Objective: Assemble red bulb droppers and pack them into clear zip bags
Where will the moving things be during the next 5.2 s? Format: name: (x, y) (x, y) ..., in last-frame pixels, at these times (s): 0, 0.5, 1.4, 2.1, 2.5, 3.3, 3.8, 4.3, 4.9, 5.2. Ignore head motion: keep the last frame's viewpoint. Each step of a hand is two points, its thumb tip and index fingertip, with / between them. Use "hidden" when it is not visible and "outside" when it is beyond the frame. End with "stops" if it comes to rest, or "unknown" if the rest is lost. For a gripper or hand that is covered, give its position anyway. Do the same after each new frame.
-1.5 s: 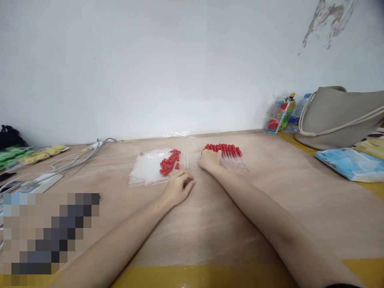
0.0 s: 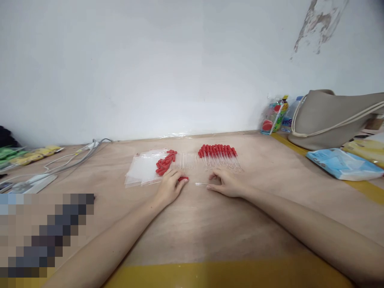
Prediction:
red rubber bulb: (183, 178) (189, 179) (194, 187) (193, 182) (218, 147) hidden hidden hidden hidden hidden
red rubber bulb: hidden hidden hidden hidden hidden hidden hidden (161, 170) (189, 181) (192, 179)
clear dropper tube: hidden hidden hidden hidden hidden hidden hidden (205, 165) (207, 179) (204, 180)
left hand: (186, 179)/(186, 179) (191, 180)/(193, 180) (197, 189)/(198, 189) (194, 185)/(195, 177) (193, 185)/(195, 182) (183, 175)/(183, 174) (168, 167)/(165, 167) (166, 167)/(166, 163) (193, 183)/(193, 180) (194, 181)/(196, 181)
right hand: (209, 186)/(211, 181) (210, 180)/(209, 181) (210, 184)/(204, 184) (205, 184)/(207, 186) (217, 149)/(218, 154) (199, 160)/(201, 162) (198, 161)/(199, 163) (206, 164)/(206, 165) (211, 181)/(207, 181) (210, 183)/(205, 182)

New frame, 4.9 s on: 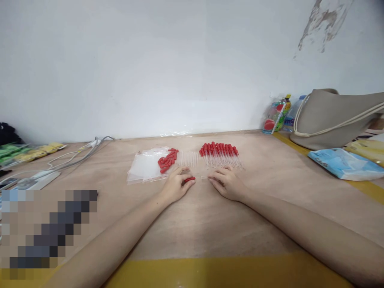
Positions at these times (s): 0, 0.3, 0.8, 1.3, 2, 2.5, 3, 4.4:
red rubber bulb: (190, 179) (193, 177) (194, 180) (194, 186) (196, 180) (216, 147) hidden hidden
clear dropper tube: (208, 178) (205, 178) (203, 181) (204, 185) (204, 181) hidden hidden hidden
left hand: (194, 181)/(194, 178) (195, 179)/(197, 179) (196, 181)/(198, 181) (199, 188)/(200, 186) (195, 184)/(196, 176) (193, 183)/(195, 180) (193, 183)/(196, 179) (165, 166)/(166, 164)
right hand: (212, 179)/(208, 179) (211, 181)/(206, 180) (209, 184)/(204, 183) (209, 184)/(205, 185) (206, 181)/(205, 184) (214, 149)/(216, 154) (205, 152)/(207, 157) (213, 173)/(208, 169)

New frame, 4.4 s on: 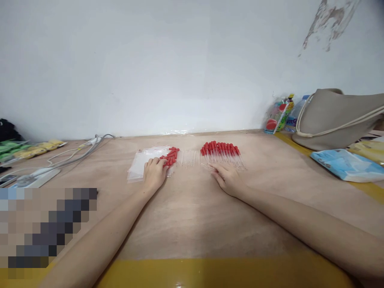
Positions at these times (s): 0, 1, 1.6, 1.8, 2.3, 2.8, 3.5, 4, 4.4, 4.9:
red rubber bulb: (164, 161) (193, 176) (194, 184) (195, 184) (197, 170) hidden hidden hidden hidden hidden
clear dropper tube: (209, 169) (204, 178) (204, 182) (204, 183) (206, 173) hidden hidden hidden hidden hidden
red rubber bulb: hidden hidden hidden hidden hidden hidden (164, 167) (178, 170) (191, 176) (192, 178)
clear dropper tube: hidden hidden hidden hidden hidden hidden hidden (205, 168) (203, 176) (203, 179)
left hand: (166, 165)/(167, 163) (195, 178)/(197, 177) (199, 184)/(200, 183) (199, 186)/(201, 184) (194, 180)/(194, 169) (192, 181)/(194, 179) (169, 167)/(167, 165) (178, 172)/(179, 170) (194, 179)/(195, 177) (195, 180)/(197, 178)
right hand: (214, 173)/(210, 168) (209, 181)/(207, 181) (209, 182)/(206, 182) (207, 182)/(206, 184) (209, 173)/(209, 177) (202, 154)/(205, 156) (198, 159)/(198, 161) (209, 170)/(207, 168) (209, 179)/(204, 177) (208, 180)/(204, 180)

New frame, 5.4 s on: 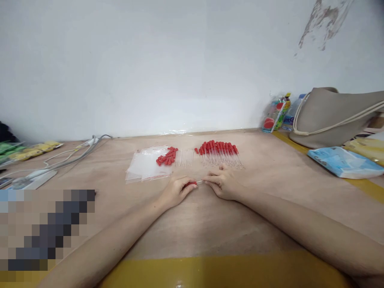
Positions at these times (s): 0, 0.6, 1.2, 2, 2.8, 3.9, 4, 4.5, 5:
left hand: (196, 185)/(197, 186) (197, 187)/(197, 188) (193, 181)/(192, 172) (179, 173)/(179, 170) (167, 148)/(167, 147) (187, 179)/(187, 177) (188, 177)/(189, 176) (190, 178)/(186, 175) (187, 175)/(183, 172)
right hand: (208, 181)/(201, 181) (202, 184)/(200, 187) (202, 178)/(201, 183) (198, 153)/(201, 154) (193, 160)/(196, 158) (212, 171)/(209, 171) (210, 173)/(209, 174) (209, 176)/(207, 177) (209, 177)/(207, 177)

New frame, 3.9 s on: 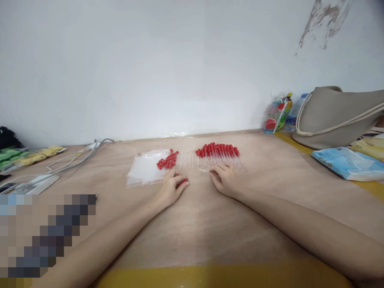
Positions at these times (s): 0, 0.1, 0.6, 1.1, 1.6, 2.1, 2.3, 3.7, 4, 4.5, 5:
red rubber bulb: (184, 182) (185, 180) (190, 180) (188, 177) (189, 176) (189, 182) (191, 187) hidden hidden hidden hidden
clear dropper tube: (207, 170) (206, 173) (205, 176) (203, 177) (201, 179) (201, 184) (202, 186) hidden hidden hidden hidden
left hand: (188, 183)/(188, 181) (189, 181)/(190, 180) (191, 182)/(187, 179) (187, 179)/(184, 176) (192, 180)/(191, 176) (192, 184)/(194, 183) (194, 188)/(196, 187) (190, 184)/(193, 180) (190, 184)/(193, 181) (189, 181)/(190, 178) (177, 147)/(175, 150)
right hand: (213, 174)/(210, 174) (211, 176)/(210, 177) (210, 179)/(208, 180) (210, 180)/(208, 180) (207, 184)/(207, 184) (208, 185)/(209, 189) (209, 185)/(208, 188) (207, 157)/(209, 163) (201, 155)/(205, 157) (195, 160)/(196, 162) (197, 161)/(199, 163)

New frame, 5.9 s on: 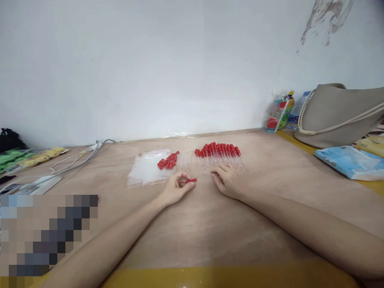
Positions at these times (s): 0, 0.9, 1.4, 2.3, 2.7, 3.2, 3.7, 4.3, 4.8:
clear dropper tube: (208, 172) (203, 184) (203, 185) (201, 186) (203, 182) hidden hidden hidden hidden
left hand: (195, 183)/(191, 181) (196, 187)/(199, 187) (197, 187)/(200, 188) (198, 188)/(199, 187) (195, 184)/(196, 177) (191, 184)/(192, 180) (177, 164)/(177, 165) (179, 150)/(177, 152) (182, 169)/(185, 167)
right hand: (215, 174)/(211, 174) (207, 184)/(205, 186) (210, 183)/(205, 184) (202, 184)/(207, 191) (204, 183)/(207, 189) (202, 154)/(205, 157) (192, 159)/(195, 162) (194, 164)/(194, 165) (208, 165)/(206, 165)

